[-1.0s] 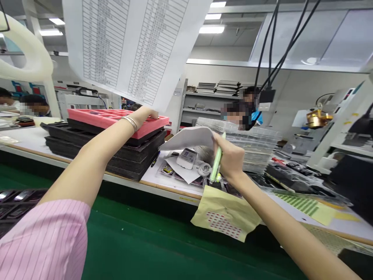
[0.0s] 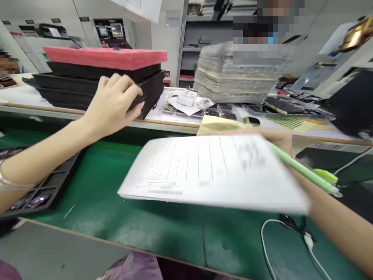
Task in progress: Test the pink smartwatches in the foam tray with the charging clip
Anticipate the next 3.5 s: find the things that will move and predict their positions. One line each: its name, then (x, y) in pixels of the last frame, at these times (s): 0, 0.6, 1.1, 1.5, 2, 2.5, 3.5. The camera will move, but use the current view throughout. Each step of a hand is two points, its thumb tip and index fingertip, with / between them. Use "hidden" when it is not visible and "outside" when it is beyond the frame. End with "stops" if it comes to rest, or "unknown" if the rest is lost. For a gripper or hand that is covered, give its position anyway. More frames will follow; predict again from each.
stack of printed forms: (210, 171) (190, 210) (183, 211) (138, 198) (185, 225) (192, 222) (192, 222)
light green pen: (297, 166) (243, 202) (219, 181) (222, 206) (210, 235) (216, 200) (212, 192)
left hand: (140, 102)/(138, 94) outside/(207, 264) (179, 229)/(187, 206) (165, 238)/(162, 205) outside/(191, 244) (184, 265)/(193, 233) (195, 240)/(200, 217)
right hand: (231, 137)/(223, 140) (220, 183)/(215, 177) (198, 171)/(195, 170) (201, 188)/(197, 187) (199, 218)/(192, 207) (194, 189)/(189, 188) (191, 189)/(192, 189)

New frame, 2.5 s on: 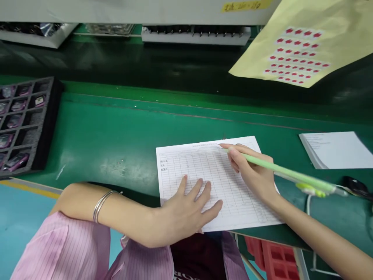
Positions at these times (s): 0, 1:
light green pen: (280, 170) (264, 153)
left hand: (204, 227)/(219, 199) (219, 203)/(228, 180)
right hand: (231, 148)/(220, 146) (223, 147)/(223, 147)

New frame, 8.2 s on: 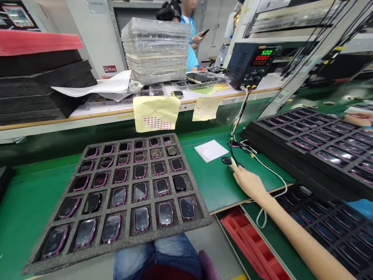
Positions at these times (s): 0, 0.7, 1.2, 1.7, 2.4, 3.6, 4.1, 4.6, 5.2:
light green pen: (234, 163) (206, 177) (216, 155) (217, 160) (217, 162) (215, 161) (217, 155) stops
black charging clip with white cable: (226, 160) (226, 160) (226, 160) (226, 160) (226, 160) (226, 160) (226, 160) (174, 161) (126, 162)
grey foam tray of pink smartwatches: hidden (128, 192) (128, 192) (128, 192) (128, 192) (128, 192) (142, 189) (160, 185) (139, 167)
pink smartwatch: hidden (89, 157) (89, 157) (89, 157) (89, 157) (89, 157) (98, 155) (110, 151) (99, 144)
pink smartwatch: hidden (107, 155) (107, 155) (107, 155) (107, 155) (107, 155) (115, 151) (126, 147) hidden
right hand: (235, 173)/(229, 167) (204, 168)/(206, 166) (197, 151)/(197, 154) (198, 157)/(200, 160) (198, 157)/(200, 161) (205, 151)/(202, 152) (242, 172)/(244, 174) (217, 119)/(213, 122) (108, 144)/(107, 147)

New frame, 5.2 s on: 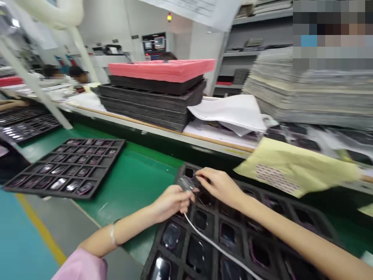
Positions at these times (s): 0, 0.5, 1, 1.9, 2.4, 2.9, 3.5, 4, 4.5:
black charging clip with white cable: (186, 185) (212, 188) (197, 218) (197, 219) (197, 219) (195, 223) (194, 226) stops
pink smartwatch: (189, 172) (189, 168) (207, 203) (200, 195) (202, 204) (204, 206) (206, 208) (204, 208) (205, 205)
left hand: (193, 192)/(195, 191) (208, 202)/(203, 198) (213, 219)/(211, 205) (210, 211)/(204, 209) (209, 210)/(208, 208) (210, 214)/(207, 214) (212, 219)/(209, 217) (210, 216)/(208, 214) (205, 204)/(203, 218)
right hand: (199, 178)/(195, 179) (188, 170)/(188, 165) (211, 211)/(201, 195) unknown

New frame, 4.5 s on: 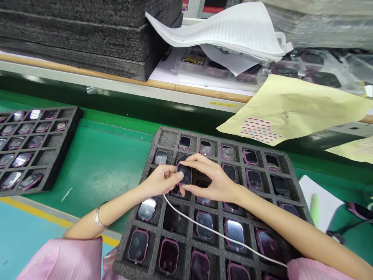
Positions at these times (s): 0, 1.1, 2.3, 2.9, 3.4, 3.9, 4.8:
black charging clip with white cable: (180, 178) hidden (179, 184) (177, 184) (175, 204) (179, 188) (178, 185)
pink smartwatch: (185, 174) (182, 171) (184, 182) (182, 181) (181, 206) (185, 190) (183, 183)
right hand: (186, 184)/(180, 164) (184, 175)/(177, 163) (190, 190)/(179, 175) (187, 195)/(178, 172) (178, 213)/(170, 200) (186, 197)/(178, 181) (190, 188)/(180, 174)

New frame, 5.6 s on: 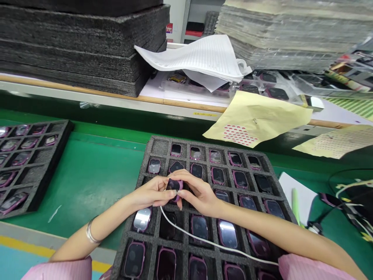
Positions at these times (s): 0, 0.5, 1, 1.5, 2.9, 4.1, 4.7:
black charging clip with white cable: (170, 189) (173, 191) (177, 193) (181, 195) (192, 200) (183, 190) (181, 193)
pink smartwatch: (174, 187) (173, 183) (172, 179) (187, 192) (301, 204) (286, 195) (286, 195)
pink smartwatch: (176, 150) (176, 150) (176, 150) (176, 150) (176, 150) (188, 187) (185, 191)
right hand: (180, 192)/(171, 180) (235, 225)/(198, 207) (193, 246)/(175, 191) (186, 198)/(182, 180) (287, 205)/(291, 193) (190, 196)/(182, 180) (188, 197)/(180, 181)

